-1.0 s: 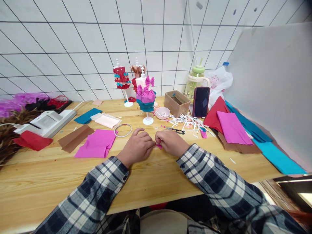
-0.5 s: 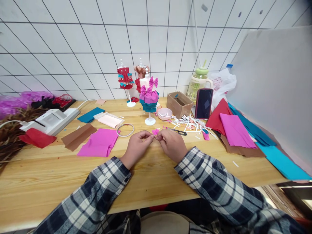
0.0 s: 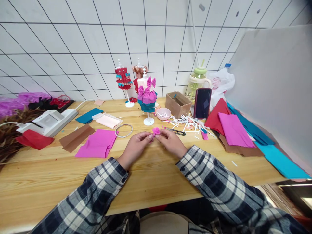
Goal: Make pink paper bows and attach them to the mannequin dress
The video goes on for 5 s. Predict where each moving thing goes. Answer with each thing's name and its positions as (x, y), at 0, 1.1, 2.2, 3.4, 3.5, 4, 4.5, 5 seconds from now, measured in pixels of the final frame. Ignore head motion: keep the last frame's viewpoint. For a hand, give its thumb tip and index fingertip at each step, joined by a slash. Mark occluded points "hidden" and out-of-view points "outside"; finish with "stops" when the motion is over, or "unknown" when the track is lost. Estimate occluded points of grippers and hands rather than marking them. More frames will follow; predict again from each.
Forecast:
pink paper bow: (156, 131) (156, 131) (157, 133) (154, 134) (154, 134) (154, 134) (153, 137) (155, 138)
left hand: (155, 137)/(156, 138) (153, 136)/(152, 136) (153, 135)/(153, 141) (153, 137)/(155, 142) (154, 137)/(155, 142) (153, 136)/(154, 141) (155, 138)/(155, 139) (156, 140)/(153, 144)

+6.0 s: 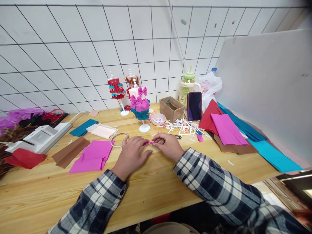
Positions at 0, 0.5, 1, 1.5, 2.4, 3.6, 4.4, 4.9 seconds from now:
pink paper bow: (151, 142) (149, 147) (147, 147) (146, 148) (145, 141) (144, 152) (147, 140) (147, 145)
black thread snips: (178, 137) (178, 137) (178, 137) (165, 136) (148, 143) (148, 142) (156, 140) (155, 147)
left hand: (151, 151)/(150, 142) (148, 148)/(150, 148) (150, 148)/(151, 147) (148, 147)/(149, 149) (147, 142)/(147, 142) (149, 144)/(150, 142) (142, 141)/(143, 138) (148, 146)/(149, 146)
right hand: (152, 144)/(152, 142) (151, 147)/(149, 144) (153, 146)/(152, 147) (166, 136)/(167, 135) (152, 143)/(153, 146) (152, 142)/(152, 147) (151, 142)/(150, 146) (148, 151)/(147, 142)

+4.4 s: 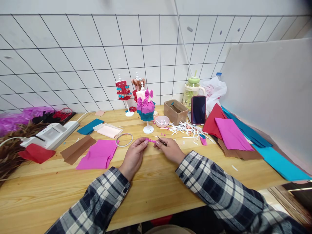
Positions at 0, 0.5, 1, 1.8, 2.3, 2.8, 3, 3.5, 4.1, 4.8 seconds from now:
pink paper bow: (152, 141) (152, 146) (151, 147) (148, 140) (153, 145) (150, 145) (149, 141) (154, 146) (155, 150) (150, 158)
black thread snips: (161, 141) (160, 147) (163, 143) (155, 142) (156, 145) (154, 143) (165, 141) (179, 141) stops
left hand: (147, 142)/(147, 138) (152, 146)/(154, 147) (153, 147)/(153, 148) (149, 142)/(149, 141) (154, 147)/(154, 147) (154, 146)/(153, 144) (154, 146)/(152, 140) (157, 147)/(154, 145) (157, 147)/(155, 148) (149, 141)/(149, 142)
right hand: (156, 143)/(154, 147) (153, 151)/(151, 142) (156, 146)/(155, 144) (157, 144)/(157, 147) (155, 147)/(156, 151) (156, 144)/(156, 148) (162, 142)/(163, 141) (155, 145)/(155, 144) (156, 147)/(154, 146) (154, 158)/(154, 157)

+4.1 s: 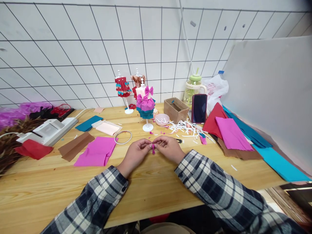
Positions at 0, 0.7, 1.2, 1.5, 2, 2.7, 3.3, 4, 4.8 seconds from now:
pink paper bow: (154, 149) (149, 156) (152, 143) (155, 148) (154, 148) (152, 147) (153, 144) (151, 143) (153, 148)
left hand: (156, 145)/(154, 146) (148, 140)/(147, 140) (152, 143)/(151, 142) (155, 145)/(152, 145) (153, 143)/(151, 144) (154, 143)/(152, 144) (153, 141)/(151, 143) (156, 146)/(151, 139) (155, 148)/(155, 150)
right hand: (155, 146)/(152, 144) (152, 156)/(153, 155) (153, 146)/(153, 146) (153, 144)/(154, 145) (153, 144)/(155, 143) (153, 145)/(155, 144) (153, 143)/(155, 143) (153, 143)/(154, 143) (153, 146)/(153, 146)

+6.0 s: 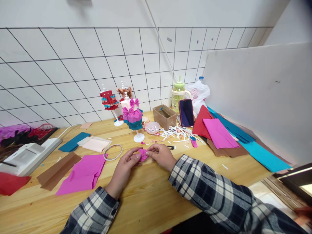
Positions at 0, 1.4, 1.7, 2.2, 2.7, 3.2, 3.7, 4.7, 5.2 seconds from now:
pink paper bow: (143, 155) (144, 155) (145, 154) (146, 156) (145, 154) (145, 159) (146, 164) stops
thin white tape roll: (113, 152) (113, 152) (113, 152) (113, 152) (113, 152) (113, 152) (114, 153) (137, 152) (137, 153)
left hand: (143, 154)/(143, 150) (148, 158)/(147, 155) (147, 156)/(146, 157) (149, 158)/(147, 161) (147, 157)/(146, 156) (145, 158)/(144, 160) (110, 159)/(112, 159) (142, 161)/(144, 154) (141, 161)/(144, 154)
right hand: (145, 153)/(146, 154) (145, 154)/(146, 154) (146, 151)/(148, 152) (146, 157)/(144, 150) (147, 153)/(147, 148) (149, 157)/(146, 150) (148, 160)/(147, 154) (146, 156)/(145, 152) (146, 157)/(146, 154)

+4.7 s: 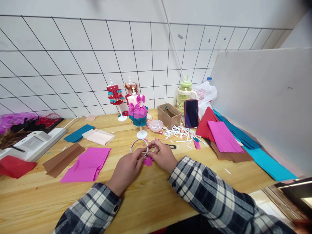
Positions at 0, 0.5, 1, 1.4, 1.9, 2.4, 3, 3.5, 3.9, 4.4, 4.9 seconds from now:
thin white tape roll: (139, 148) (139, 149) (139, 149) (140, 149) (139, 156) (124, 146) stops
left hand: (144, 158)/(146, 151) (143, 158)/(146, 151) (144, 158)/(147, 152) (144, 158)/(147, 153) (141, 154)/(142, 159) (138, 152)/(137, 151) (147, 156)/(149, 160) (145, 157)/(147, 160) (145, 156)/(146, 159) (141, 155)/(142, 157) (145, 155)/(145, 158)
right hand: (148, 154)/(147, 149) (148, 154)/(149, 151) (148, 155)/(148, 150) (149, 152)/(149, 148) (149, 153)/(147, 154) (150, 151)/(151, 152) (151, 150)/(149, 148) (147, 157)/(147, 157) (147, 155)/(146, 156) (144, 157)/(141, 155) (147, 154)/(144, 155)

